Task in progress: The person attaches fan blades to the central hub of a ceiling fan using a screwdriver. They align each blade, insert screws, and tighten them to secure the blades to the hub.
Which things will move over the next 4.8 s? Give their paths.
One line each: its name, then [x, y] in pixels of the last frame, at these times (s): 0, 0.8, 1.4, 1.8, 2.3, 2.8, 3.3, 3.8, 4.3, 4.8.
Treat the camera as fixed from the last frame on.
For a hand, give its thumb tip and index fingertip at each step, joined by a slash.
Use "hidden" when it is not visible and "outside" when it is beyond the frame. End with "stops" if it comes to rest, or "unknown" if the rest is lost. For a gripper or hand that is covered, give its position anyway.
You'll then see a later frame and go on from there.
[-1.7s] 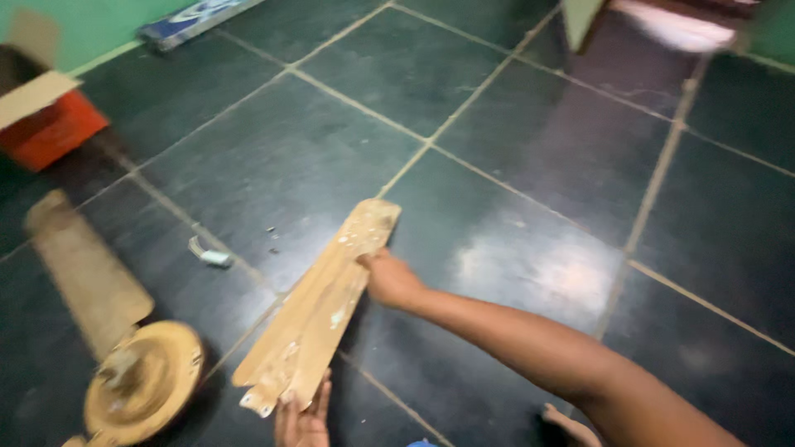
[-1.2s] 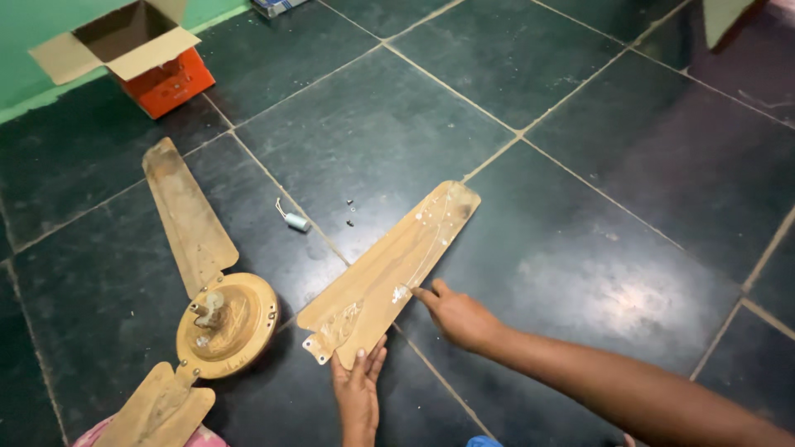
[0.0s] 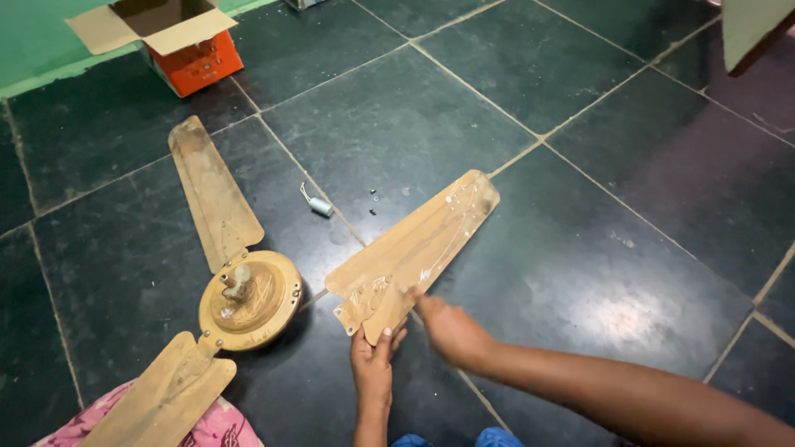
tan fan blade: [416, 253] [420, 254] [407, 258] [377, 264] [374, 265] [372, 264] [353, 281] [380, 264] [418, 278] [408, 282]
yellow-handled screwdriver: hidden hidden [388, 243] [360, 251] [383, 233] [403, 217] [422, 202] [394, 241] [432, 273] [472, 256]
left hand: [386, 329]/[377, 310] [384, 331]/[381, 312] [372, 339]/[364, 317] [346, 347]/[337, 325] [345, 347]/[339, 326] [343, 345]/[335, 325] [296, 358]/[291, 340] [311, 345]/[259, 336] [322, 340]/[333, 300] [346, 330]/[338, 306]
right hand: [435, 320]/[417, 283] [429, 290]/[414, 266] [407, 275]/[392, 234] [378, 279]/[362, 242] [391, 254]/[378, 216] [404, 257]/[385, 225] [433, 216]/[426, 199] [399, 248]/[398, 241] [448, 279]/[438, 271] [475, 270]/[475, 252]

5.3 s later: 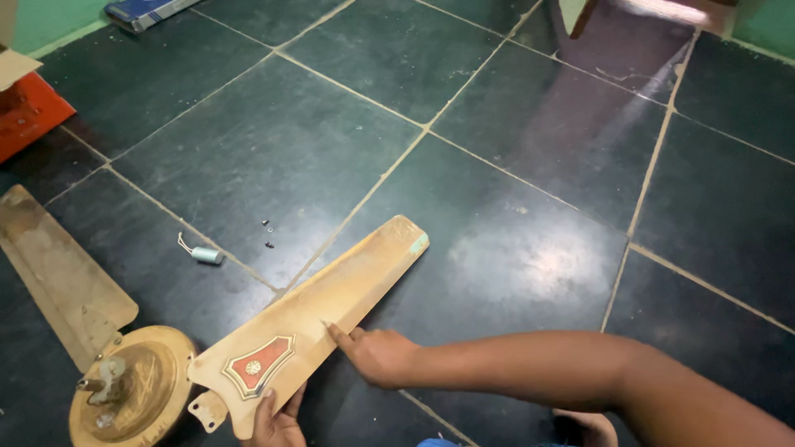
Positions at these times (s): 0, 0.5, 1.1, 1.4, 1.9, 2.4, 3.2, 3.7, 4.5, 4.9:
tan fan blade: [313, 319] [305, 329] [303, 320] [309, 317] [313, 324] [308, 319] [304, 322] [307, 325] [292, 322] [294, 331]
yellow-handled screwdriver: [329, 327] [370, 283] [412, 239] [365, 265] [287, 327] [342, 282] hidden hidden [335, 285] [351, 272]
left hand: [270, 391]/[249, 366] [263, 400]/[237, 377] [248, 404]/[243, 386] [258, 400]/[248, 387] [259, 405]/[247, 392] [262, 406]/[249, 393] [263, 414]/[246, 396] [259, 415]/[242, 398] [248, 414]/[234, 400] [241, 419]/[221, 406]
right hand: [366, 357]/[338, 322] [434, 248]/[425, 241] [420, 245]/[407, 231] [370, 277]/[354, 257] [285, 331]/[259, 316] [356, 311]/[338, 272] [313, 318]/[292, 285] [350, 278]/[332, 259] [352, 303]/[334, 272] [438, 266]/[438, 261]

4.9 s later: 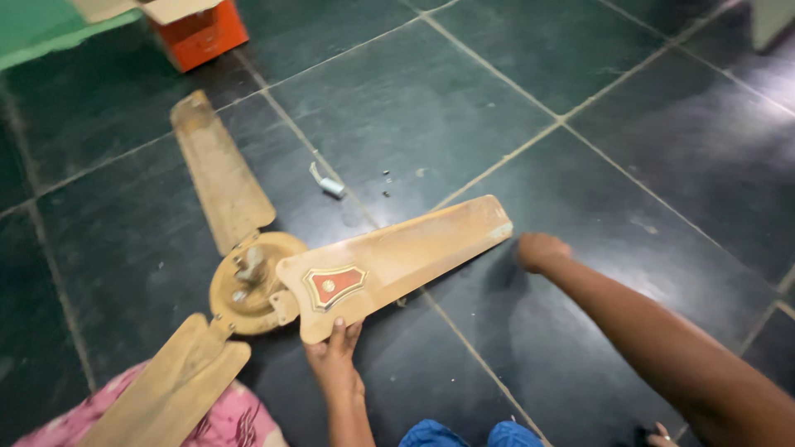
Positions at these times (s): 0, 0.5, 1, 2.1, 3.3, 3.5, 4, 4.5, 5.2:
tan fan blade: [395, 262] [398, 263] [395, 266] [398, 254] [441, 264] [427, 260] [423, 262] [431, 260] [450, 258]
yellow-handled screwdriver: [456, 225] [495, 207] hidden [384, 212] [428, 214] [402, 204] [395, 223] [393, 224] [399, 218]
left hand: [340, 318]/[324, 304] [322, 325]/[313, 319] [314, 324]/[321, 319] [348, 295]/[364, 284] [379, 292]/[394, 286] [379, 293]/[392, 286] [380, 292]/[394, 285] [334, 302]/[343, 282] [363, 285]/[367, 281]
right hand: [526, 249]/[525, 246] [503, 222]/[486, 196] [570, 190]/[540, 165] [391, 226]/[399, 222] [433, 233]/[443, 231] [412, 239]/[406, 220] [414, 297]/[387, 226] [425, 288]/[392, 234] [405, 217]/[420, 235]

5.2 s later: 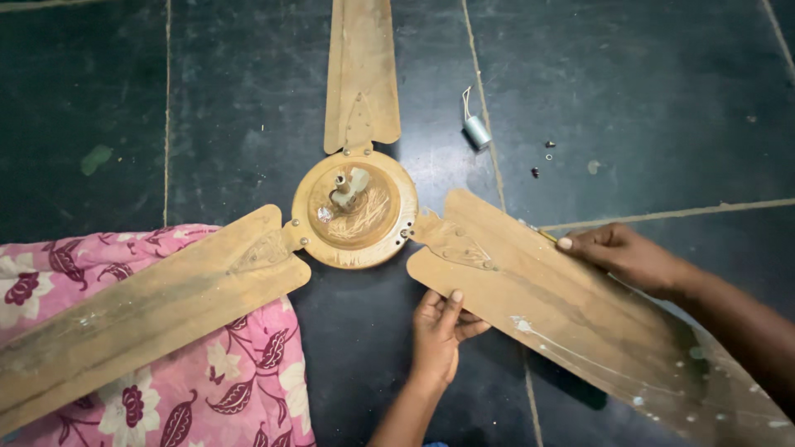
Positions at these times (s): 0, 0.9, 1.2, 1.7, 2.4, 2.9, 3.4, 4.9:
tan fan blade: [581, 320] [560, 317] [560, 315] [542, 305] [543, 284] stops
yellow-handled screwdriver: [547, 236] [520, 241] [522, 240] [538, 205] [590, 144] [557, 134] [575, 111] outside
left hand: [459, 292]/[465, 289] [431, 288]/[450, 285] [432, 284]/[453, 284] [429, 285]/[447, 289] [442, 288]/[422, 270] [437, 269]/[428, 256] [432, 267]/[427, 257] outside
right hand: [558, 243]/[559, 270] [522, 250]/[541, 262] [523, 250]/[546, 263] [554, 233]/[537, 220] [585, 156]/[593, 153] [558, 147]/[558, 139] [572, 131]/[570, 122] outside

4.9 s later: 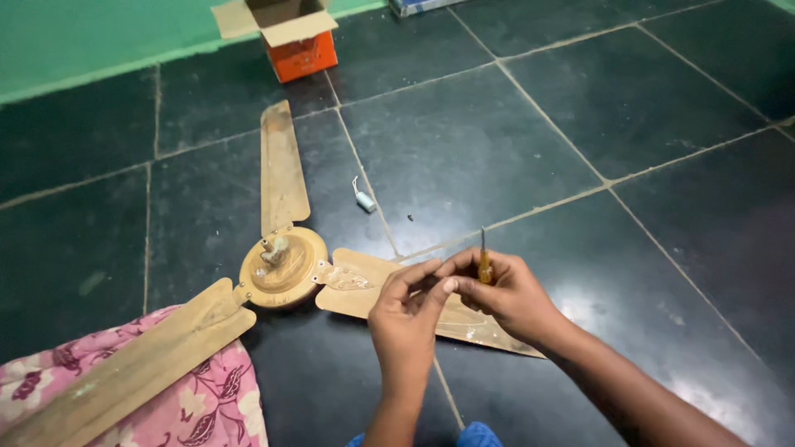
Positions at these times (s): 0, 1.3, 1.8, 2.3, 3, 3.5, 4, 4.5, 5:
tan fan blade: [450, 313] [450, 313] [450, 313] [450, 313] [450, 313] [450, 313] [450, 313] [450, 313] [450, 349]
yellow-handled screwdriver: [484, 263] [526, 267] [522, 264] [521, 243] [518, 243] [502, 247] [480, 239] [482, 234] [391, 283]
small dark screw: hidden [465, 256] [463, 253] hidden hidden hidden hidden [342, 338] [316, 330]
left hand: [448, 286]/[434, 265] [481, 276]/[466, 245] [476, 271]/[460, 239] [462, 266]/[466, 254] [462, 261]/[458, 247] [456, 256]/[460, 253] [387, 297]/[385, 288] [333, 337]/[331, 329] [310, 331]/[304, 324]
right hand: [450, 283]/[444, 278] [491, 254]/[486, 262] [485, 256]/[480, 264] [476, 256]/[470, 254] [478, 258]/[472, 251] [473, 256]/[469, 248] [465, 259]/[460, 251] [478, 251]/[477, 244] [389, 289]/[384, 281]

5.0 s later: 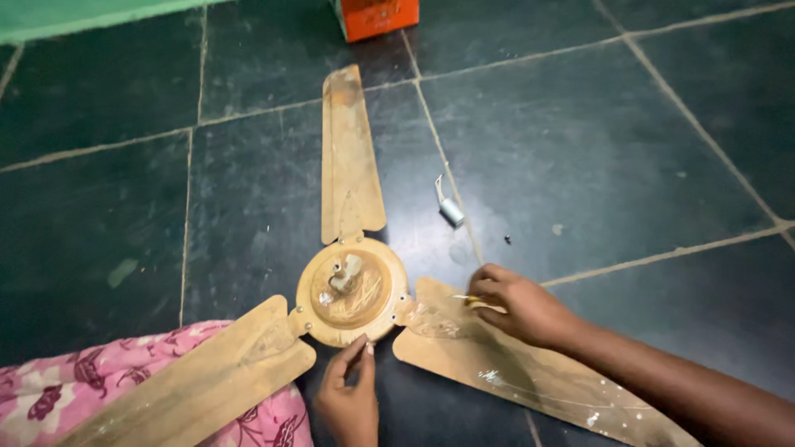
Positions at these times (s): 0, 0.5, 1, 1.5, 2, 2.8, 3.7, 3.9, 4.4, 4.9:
tan fan blade: [532, 370] [509, 364] [530, 368] [530, 368] [531, 372] [528, 382] [531, 396] stops
yellow-handled screwdriver: [481, 304] [416, 310] [411, 322] [408, 340] [459, 295] [472, 313] [472, 317] [470, 315] [469, 315] [473, 306]
small dark screw: [368, 340] [377, 337] [377, 335] [383, 336] [385, 332] [384, 332] [381, 328] [387, 325] hidden hidden
left hand: [366, 352]/[358, 342] [375, 346]/[368, 333] [377, 344]/[371, 329] [381, 344]/[378, 331] [382, 344]/[378, 330] [381, 343]/[376, 329] [379, 333]/[375, 324] [385, 333]/[382, 323] stops
right hand: [478, 313]/[469, 298] [429, 319]/[405, 296] [433, 326]/[407, 308] [429, 342]/[398, 315] [450, 317]/[456, 287] [454, 322]/[473, 323] [455, 328]/[476, 325] [452, 326]/[473, 324] [450, 326]/[472, 325] [461, 323]/[478, 314]

